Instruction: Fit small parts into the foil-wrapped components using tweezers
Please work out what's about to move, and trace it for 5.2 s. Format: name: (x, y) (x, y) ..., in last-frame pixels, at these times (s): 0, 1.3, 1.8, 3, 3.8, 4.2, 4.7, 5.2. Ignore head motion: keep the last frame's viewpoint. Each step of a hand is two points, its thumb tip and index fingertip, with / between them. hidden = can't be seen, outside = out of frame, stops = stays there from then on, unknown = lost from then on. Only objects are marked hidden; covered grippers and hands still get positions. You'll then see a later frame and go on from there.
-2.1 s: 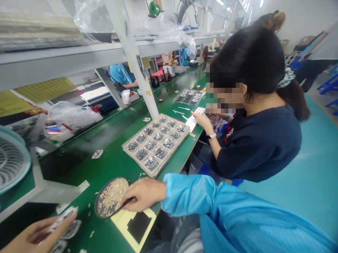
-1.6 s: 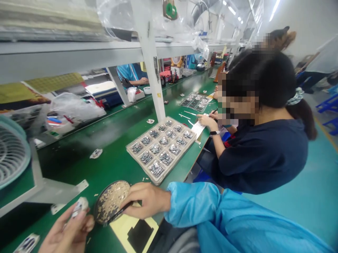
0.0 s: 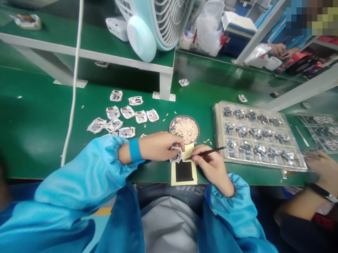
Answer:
black tweezers: (206, 153) (217, 161) (206, 162) (207, 163) (212, 163) (257, 134) (240, 120) (200, 130)
white component housing: (176, 154) (177, 156) (177, 155) (177, 156) (177, 157) (188, 150) (182, 131) (176, 123)
left hand: (175, 152)/(183, 153) (178, 157)/(183, 155) (177, 154)/(184, 153) (174, 157)/(185, 153) (175, 156)/(185, 154) (185, 151)/(194, 146) (185, 134)/(183, 124) (174, 112)/(180, 117)
right hand: (193, 156)/(193, 155) (199, 160)/(201, 159) (191, 161)/(189, 160) (190, 164)/(190, 159) (193, 164)/(192, 165) (244, 135)/(236, 132) (230, 121)/(233, 115) (186, 132)/(189, 133)

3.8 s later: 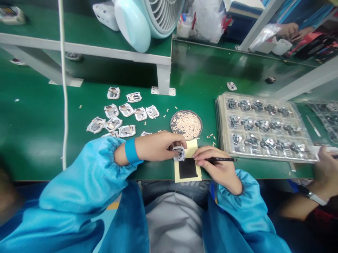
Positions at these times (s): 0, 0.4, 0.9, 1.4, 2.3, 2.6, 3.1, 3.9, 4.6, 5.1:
black tweezers: (215, 159) (265, 126) (245, 111) (202, 125) (204, 117) (203, 117) (203, 118) (203, 121) (205, 123) hidden
white component housing: (179, 153) (190, 146) (183, 127) (176, 118) (184, 119) (184, 120) (185, 119) (186, 123) (182, 123) (180, 124)
small circuit board: hidden hidden hidden (182, 127) (185, 121) (185, 121) (186, 121) (186, 123) (183, 123) (181, 124)
left hand: (177, 153)/(187, 150) (186, 148)/(196, 142) (186, 129)/(183, 119) (173, 107)/(180, 111) (185, 129)/(185, 110) (184, 127)/(187, 111) (188, 129)/(188, 111) (185, 127)/(186, 122) (179, 124)/(181, 123) (178, 123)/(180, 122)
right hand: (195, 160)/(195, 161) (250, 128)/(241, 125) (234, 113)/(238, 107) (186, 127)/(190, 128) (189, 121)/(191, 127) (189, 122)/(191, 128) (188, 124)/(193, 118) (184, 127)/(188, 125) (189, 123)/(191, 125) (234, 47)/(226, 54)

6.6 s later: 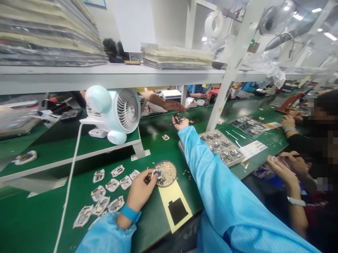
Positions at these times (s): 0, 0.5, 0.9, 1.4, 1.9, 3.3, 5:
black tweezers: hidden hidden hidden hidden (210, 134) hidden (168, 167)
white component housing: (157, 174) (161, 179) (163, 179) (164, 178) (163, 177) (151, 171) (107, 166)
small circuit board: (158, 174) (162, 178) (164, 179) (164, 179) (163, 178) (156, 176) hidden
handful of small circuit boards: (178, 119) (208, 133) (206, 141) (204, 144) (204, 150) stops
left hand: (157, 174)/(157, 173) (162, 179)/(161, 175) (163, 179)/(162, 177) (163, 179)/(162, 177) (162, 177)/(161, 177) (156, 176)/(158, 175) (115, 162)/(97, 161)
right hand: (182, 113)/(177, 110) (210, 127)/(204, 124) (209, 134)/(204, 134) (200, 132)/(198, 134) (201, 127)/(201, 135) (162, 175)/(157, 173) (167, 169)/(167, 168)

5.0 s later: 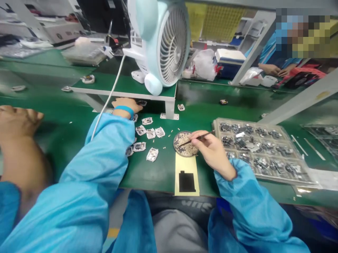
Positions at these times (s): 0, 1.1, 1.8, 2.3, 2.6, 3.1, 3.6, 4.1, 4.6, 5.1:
black tweezers: (194, 139) (213, 163) (203, 169) (204, 168) (202, 166) (253, 149) (238, 138) (234, 141) stops
left hand: (147, 111)/(133, 104) (182, 167)/(182, 160) (180, 165)/(184, 161) (179, 166)/(184, 161) (179, 166)/(184, 160) (180, 166)/(177, 156) (181, 167)/(181, 162) stops
right hand: (193, 140)/(194, 140) (206, 163)/(212, 163) (195, 170)/(197, 169) (194, 171)/(197, 166) (194, 169)/(196, 166) (236, 149)/(231, 147) (229, 140)/(232, 139) (230, 143)/(230, 140) stops

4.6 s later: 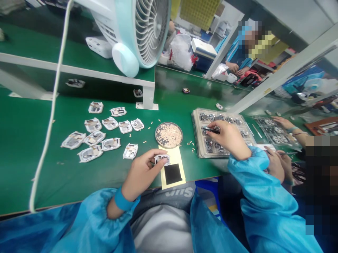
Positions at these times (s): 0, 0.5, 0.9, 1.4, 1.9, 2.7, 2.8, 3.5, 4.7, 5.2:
black tweezers: (211, 129) (211, 127) (208, 130) (204, 137) (171, 150) (182, 147) (186, 143) (178, 156) (179, 149) (176, 149)
white component housing: (161, 160) (161, 160) (162, 160) (161, 163) (156, 166) (158, 166) (157, 163) (159, 159) (162, 154) (161, 156)
small circuit board: hidden hidden hidden (198, 138) (168, 155) (169, 157) (174, 153) (161, 158) (163, 155) (161, 157)
left hand: (166, 159)/(165, 155) (166, 158)/(165, 155) (166, 158)/(166, 154) (163, 155)/(164, 156) (163, 156)/(163, 164) (160, 156)/(162, 161) (157, 154)/(162, 155) (153, 153)/(162, 151) (163, 160)/(165, 146) (163, 160)/(166, 149)
right hand: (209, 132)/(209, 128) (210, 131)/(210, 128) (208, 132)/(208, 130) (197, 140)/(201, 144) (170, 158)/(167, 154) (173, 154)/(175, 155) (175, 153)/(178, 155) (164, 161)/(169, 165) (167, 153)/(171, 158) (164, 155)/(166, 152)

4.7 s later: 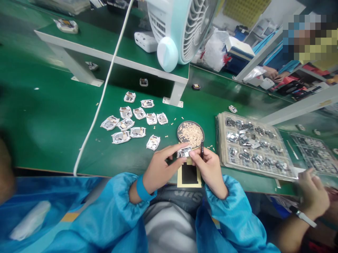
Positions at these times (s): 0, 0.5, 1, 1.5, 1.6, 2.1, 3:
black tweezers: (202, 150) (199, 149) (200, 155) (200, 156) (212, 153) (219, 157) (221, 167)
left hand: (184, 157)/(188, 144) (185, 158)/(189, 147) (184, 156)/(185, 155) (183, 153)/(184, 149) (184, 154)/(184, 150) (185, 154)/(184, 149) (186, 155)/(186, 153)
right hand: (190, 151)/(192, 158) (187, 153)/(188, 150) (188, 156)/(189, 155) (192, 160)/(190, 154) (210, 154)/(201, 157) (217, 155)/(210, 153) (224, 169)/(211, 167)

